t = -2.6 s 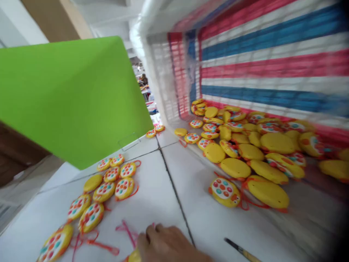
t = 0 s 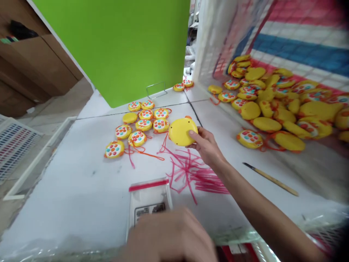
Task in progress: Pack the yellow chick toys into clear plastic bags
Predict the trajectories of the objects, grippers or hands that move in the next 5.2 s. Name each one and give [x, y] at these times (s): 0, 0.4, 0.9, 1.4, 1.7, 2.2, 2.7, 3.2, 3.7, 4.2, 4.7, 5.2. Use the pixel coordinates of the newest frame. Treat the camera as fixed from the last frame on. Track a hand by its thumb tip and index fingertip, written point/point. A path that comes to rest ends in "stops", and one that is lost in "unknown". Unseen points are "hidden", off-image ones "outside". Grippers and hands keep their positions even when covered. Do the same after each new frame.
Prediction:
yellow chick toy: [183, 132] [159, 158] [163, 184] [161, 195] [150, 189] [158, 192] [161, 234] [161, 233] [162, 229] stops
clear plastic bag: [150, 204] [150, 204] [150, 204] [154, 219] [156, 224] [153, 230] [155, 227] [156, 231] [158, 225] [158, 224] [160, 225] [158, 228]
left hand: [181, 231]/[182, 229] [152, 199]/[156, 192] [153, 199]/[154, 195] [152, 197]/[157, 197] [155, 206]/[157, 209] [128, 207]/[133, 204] [143, 197]/[147, 201] [146, 202]/[153, 200] [142, 201]/[147, 204] [142, 201]/[146, 202] [143, 202]/[146, 204] [143, 204]/[147, 207]
right hand: [190, 132]/[189, 132] [163, 160]/[163, 151] [167, 183]/[168, 174] [165, 198]/[160, 186] [154, 195]/[153, 176] [163, 192]/[162, 181] [160, 207]/[167, 214] [148, 200]/[148, 202] [197, 176]/[196, 179] [227, 191]/[222, 172] [204, 195]/[199, 190] [168, 196]/[168, 195]

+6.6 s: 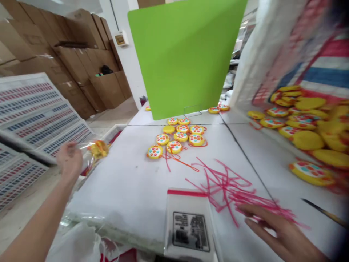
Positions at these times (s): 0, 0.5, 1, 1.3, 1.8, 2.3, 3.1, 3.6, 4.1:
yellow chick toy: [197, 140] [197, 140] [194, 138] [196, 133] [194, 162] [210, 207] [190, 189] [191, 204] [191, 213]
clear plastic bag: [189, 226] [189, 226] [189, 226] [189, 226] [189, 226] [189, 234] [188, 236] [190, 228] [189, 232]
left hand: [85, 146]/[82, 142] [181, 221]/[183, 205] [188, 213]/[189, 205] unknown
right hand: [248, 225]/[239, 212] [237, 203]/[227, 187] [190, 142]/[189, 135] [194, 137]/[193, 130] [196, 168]/[197, 158] [215, 215]/[209, 202] [199, 199]/[194, 184] [193, 199]/[185, 196] [189, 207]/[189, 212]

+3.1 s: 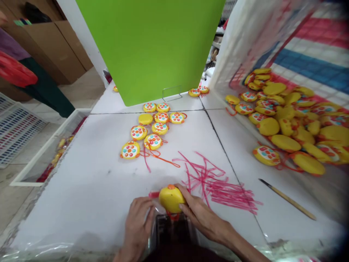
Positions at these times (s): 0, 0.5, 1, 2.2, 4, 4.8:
yellow chick toy: [172, 199] [174, 220] [174, 227] [169, 214] [172, 223] [172, 228]
clear plastic bag: [171, 227] [173, 219] [172, 222] [178, 202] [178, 216] [172, 227]
left hand: [153, 206]/[155, 204] [160, 196]/[161, 203] [155, 199]/[156, 195] [159, 204]/[165, 203] stops
right hand: [181, 205]/[176, 186] [176, 209]/[167, 204] [172, 215]/[172, 217] unknown

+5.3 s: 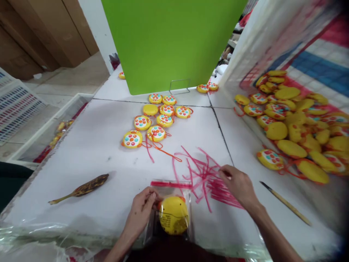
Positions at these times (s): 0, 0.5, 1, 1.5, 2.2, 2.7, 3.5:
yellow chick toy: [174, 215] [174, 215] [173, 215] [173, 216] [175, 220] [172, 223] [175, 214]
clear plastic bag: [171, 215] [171, 216] [171, 216] [171, 220] [173, 224] [170, 226] [172, 211]
left hand: [159, 192]/[160, 199] [161, 195]/[160, 198] [159, 195]/[159, 198] [159, 198]/[158, 201] [152, 202]/[150, 208] [152, 210]/[146, 214] [152, 206]/[156, 206]
right hand: [220, 173]/[218, 175] [259, 189]/[253, 175] [238, 194]/[226, 184] [188, 198]/[187, 197] [191, 198]/[191, 203] [192, 201]/[188, 207] [187, 194]/[190, 204]

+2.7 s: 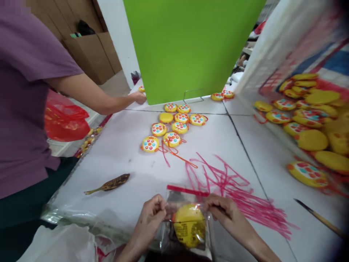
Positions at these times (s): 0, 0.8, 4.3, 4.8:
yellow chick toy: [189, 225] [192, 215] hidden hidden
clear plastic bag: [187, 228] [189, 211] hidden hidden
left hand: [169, 209]/[163, 212] [171, 203]/[173, 206] unknown
right hand: [209, 207]/[204, 212] [204, 197]/[207, 209] [216, 175]/[218, 184] [193, 122]/[194, 114]

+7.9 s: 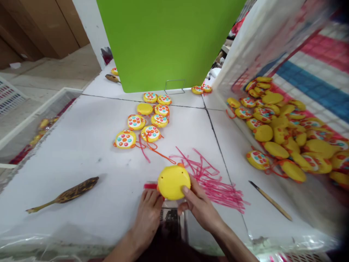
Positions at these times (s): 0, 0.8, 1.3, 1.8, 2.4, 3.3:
yellow chick toy: [174, 183] [165, 197] [165, 224] [158, 227] [167, 228] [174, 223]
clear plastic bag: [168, 217] [161, 219] [162, 218] [153, 224] [164, 226] [172, 220]
left hand: [161, 201]/[168, 199] [150, 188]/[151, 194] [153, 193]/[155, 195] [155, 195]/[161, 194] [156, 196]/[163, 196] [152, 198]/[150, 201]
right hand: [182, 187]/[176, 173] [175, 196]/[168, 182] [168, 192]/[164, 188] [161, 193]/[155, 190] [155, 193]/[154, 195] [228, 194]/[220, 185]

